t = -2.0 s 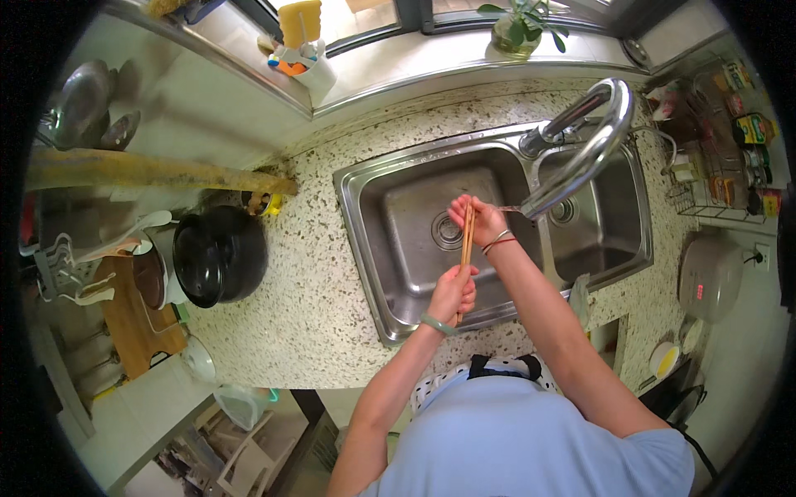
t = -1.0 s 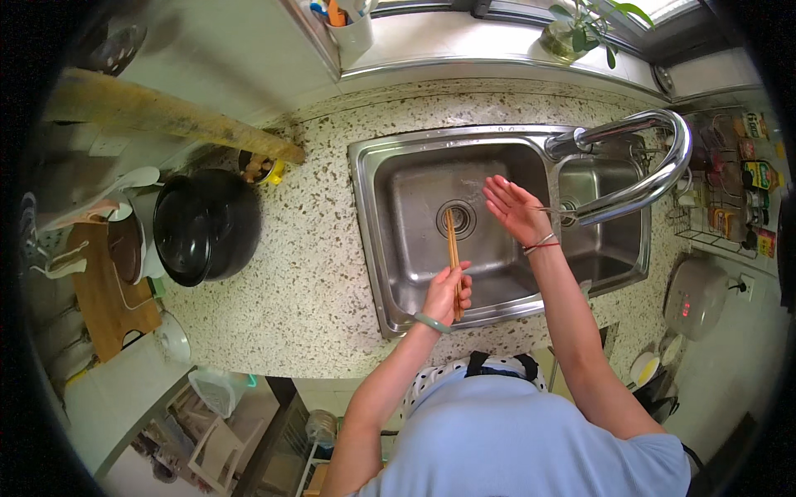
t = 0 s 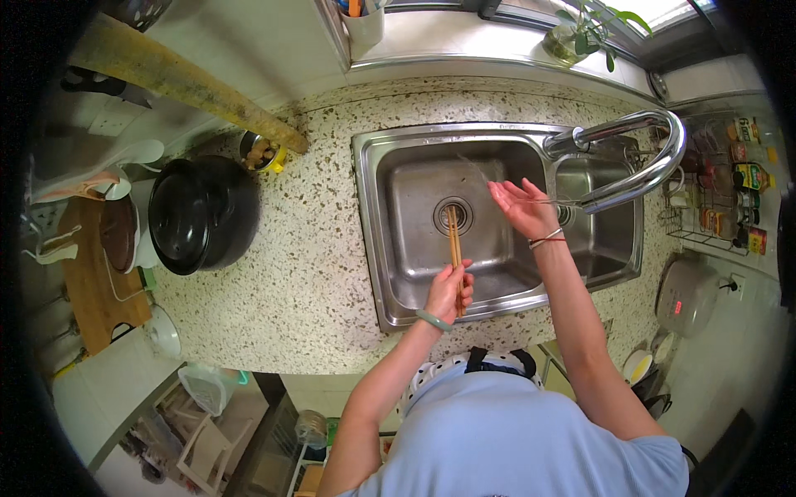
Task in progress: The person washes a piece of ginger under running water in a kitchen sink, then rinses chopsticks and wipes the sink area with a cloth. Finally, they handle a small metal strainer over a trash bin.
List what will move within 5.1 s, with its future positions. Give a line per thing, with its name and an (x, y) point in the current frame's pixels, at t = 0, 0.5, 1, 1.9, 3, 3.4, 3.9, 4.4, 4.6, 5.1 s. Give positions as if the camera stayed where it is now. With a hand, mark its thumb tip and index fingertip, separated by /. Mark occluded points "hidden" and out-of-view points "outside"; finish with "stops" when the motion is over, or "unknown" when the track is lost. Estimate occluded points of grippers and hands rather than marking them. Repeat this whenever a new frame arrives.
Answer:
pair of wooden chopsticks: (455, 256) (453, 258) (450, 260) (435, 262) (432, 266) (432, 268) (429, 270) (448, 245) (460, 240) (360, 203)
left hand: (462, 265)/(471, 263) (459, 265)/(467, 262) (454, 266)/(465, 263) (434, 263)/(450, 264) (437, 266)/(444, 262) (436, 267)/(444, 264) (433, 270)/(440, 265) (444, 257)/(458, 260) (455, 256)/(463, 268) (353, 219)/(349, 214)
right hand: (524, 178)/(503, 177) (529, 166)/(509, 162) (510, 183)/(493, 178) (518, 186)/(499, 183) (502, 181)/(480, 179) (520, 178)/(498, 176) (490, 212)/(477, 215) (483, 195)/(471, 192) (470, 197)/(458, 205) (510, 178)/(494, 176)

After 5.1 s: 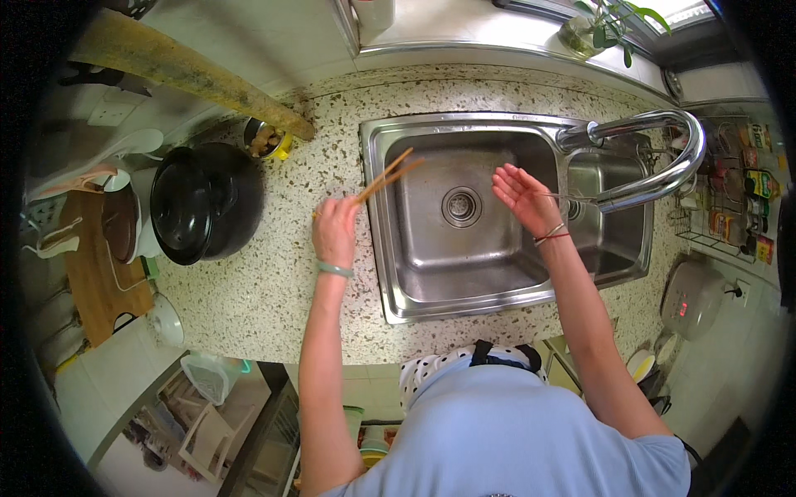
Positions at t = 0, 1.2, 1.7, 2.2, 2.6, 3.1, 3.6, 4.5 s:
pair of wooden chopsticks: (368, 191) (335, 167) stops
left hand: (360, 207)/(357, 202) (368, 172)/(371, 155) (428, 202)/(414, 182) (431, 245)/(430, 240) (434, 192)/(432, 184) (481, 226)/(480, 218) (455, 239)/(454, 233) (455, 240)/(457, 234)
right hand: (522, 171)/(506, 168) (515, 173)/(495, 170) (480, 246)/(487, 224) (475, 263)/(471, 262) (473, 207)/(468, 200) (494, 200)/(479, 198) (481, 206)/(485, 186) (494, 214)/(491, 193)

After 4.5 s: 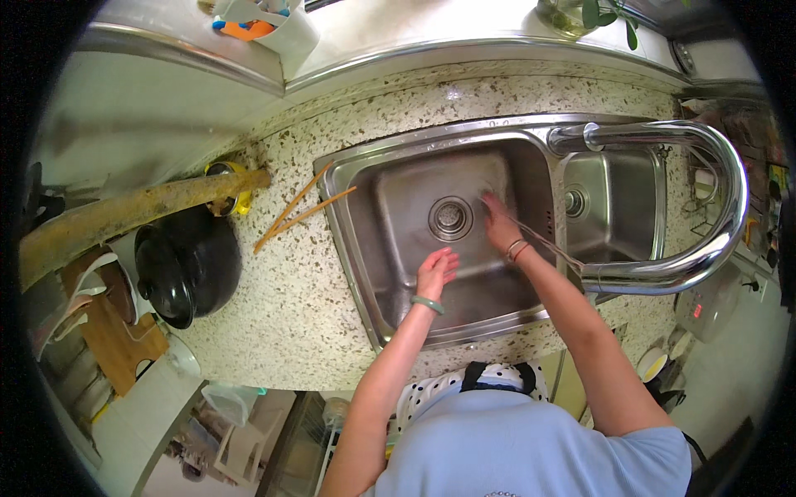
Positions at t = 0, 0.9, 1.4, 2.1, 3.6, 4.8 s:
gray-green dishcloth: (590, 309) (590, 309) (590, 309) (590, 309) (524, 332) (494, 282)
left hand: (446, 256)/(448, 248) (465, 240)/(466, 234) (500, 215)/(485, 208) (497, 205)/(490, 201) (516, 296)/(534, 303) (503, 273)/(482, 267)
right hand: (488, 219)/(483, 196) (512, 196)/(499, 191) (531, 210)/(526, 196) (626, 138)/(625, 119) (528, 293)/(527, 258) (499, 209)/(494, 234)

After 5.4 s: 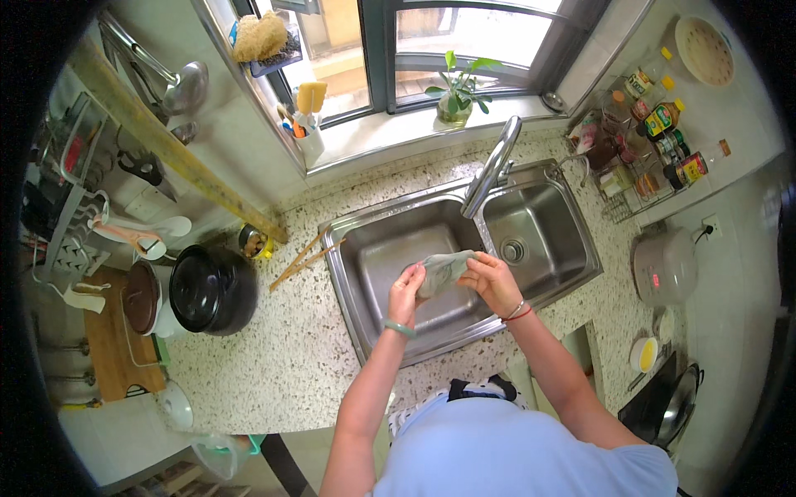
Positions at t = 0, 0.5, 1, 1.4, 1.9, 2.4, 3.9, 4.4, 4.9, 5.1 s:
gray-green dishcloth: (444, 270) (469, 295) (492, 271) (494, 284) (480, 246) (473, 225) (397, 347) (365, 354) (353, 321) (342, 293)
left hand: (421, 268)/(426, 264) (429, 291)/(429, 285) (454, 273)/(454, 264) (492, 288)/(479, 288) (482, 253)/(469, 253) (471, 236)/(460, 238) (390, 364)/(387, 351) (370, 368)/(349, 354) (357, 336)/(336, 317) (345, 305)/(325, 287)
right hand: (473, 261)/(463, 257) (494, 266)/(487, 263) (521, 248)/(516, 242) (499, 303)/(506, 292) (482, 271)/(487, 259) (476, 254)/(480, 245) (413, 365)/(406, 357) (392, 384)/(375, 367) (381, 360)/(364, 337) (367, 330)/(352, 311)

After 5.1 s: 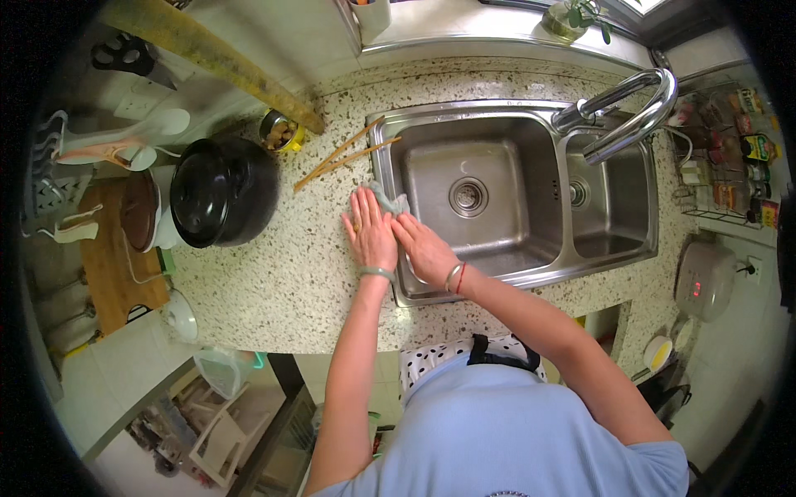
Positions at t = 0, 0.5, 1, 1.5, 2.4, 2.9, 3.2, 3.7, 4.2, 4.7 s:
gray-green dishcloth: (389, 203) (444, 180) (535, 116) (524, 113) (559, 83) (472, 89) (432, 91) (531, 155) (607, 149) (597, 125)
left hand: (387, 214)/(367, 189) (353, 166)/(345, 138) (352, 159)/(353, 146) (513, 125)/(512, 104) (555, 96)/(559, 79) (467, 108)/(468, 87) (442, 123)/(434, 97) (546, 194)/(545, 173) (616, 184)/(613, 155) (581, 183)/(584, 172)
right hand: (408, 249)/(396, 224) (465, 169)/(461, 175) (525, 126)/(533, 123) (511, 128)/(514, 120) (549, 98)/(554, 88) (459, 108)/(460, 94) (433, 120)/(428, 105) (538, 189)/(538, 176) (632, 158)/(630, 146) (585, 143)/(590, 124)

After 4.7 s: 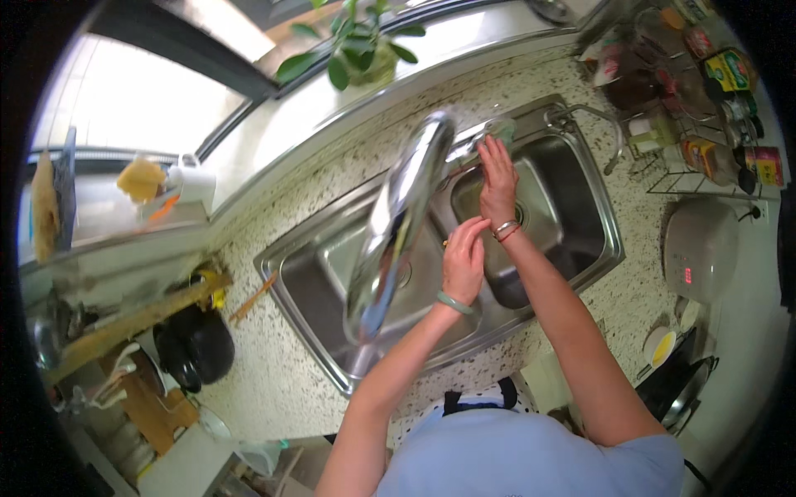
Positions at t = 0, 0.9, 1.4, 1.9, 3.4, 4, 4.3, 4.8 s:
gray-green dishcloth: (500, 134) (486, 303) (498, 309) (498, 309) (498, 309) (498, 309) (498, 309) hidden
small metal sink strainer: (400, 273) (400, 273) (399, 257) (379, 279) (264, 459) (257, 461) (255, 463) (260, 450)
left hand: (480, 237)/(482, 221) (452, 351)/(454, 342) (414, 335)/(397, 319) (390, 348)/(382, 334) (263, 459)/(259, 452) (258, 459)/(256, 450) (254, 462)/(253, 456) (245, 441)/(242, 436)
right hand: (486, 170)/(482, 146) (473, 342)/(464, 331) (404, 274)/(405, 267) (394, 287)/(390, 285) (252, 458)/(245, 455) (268, 469)/(265, 465) (261, 461)/(263, 460) (265, 449)/(267, 448)

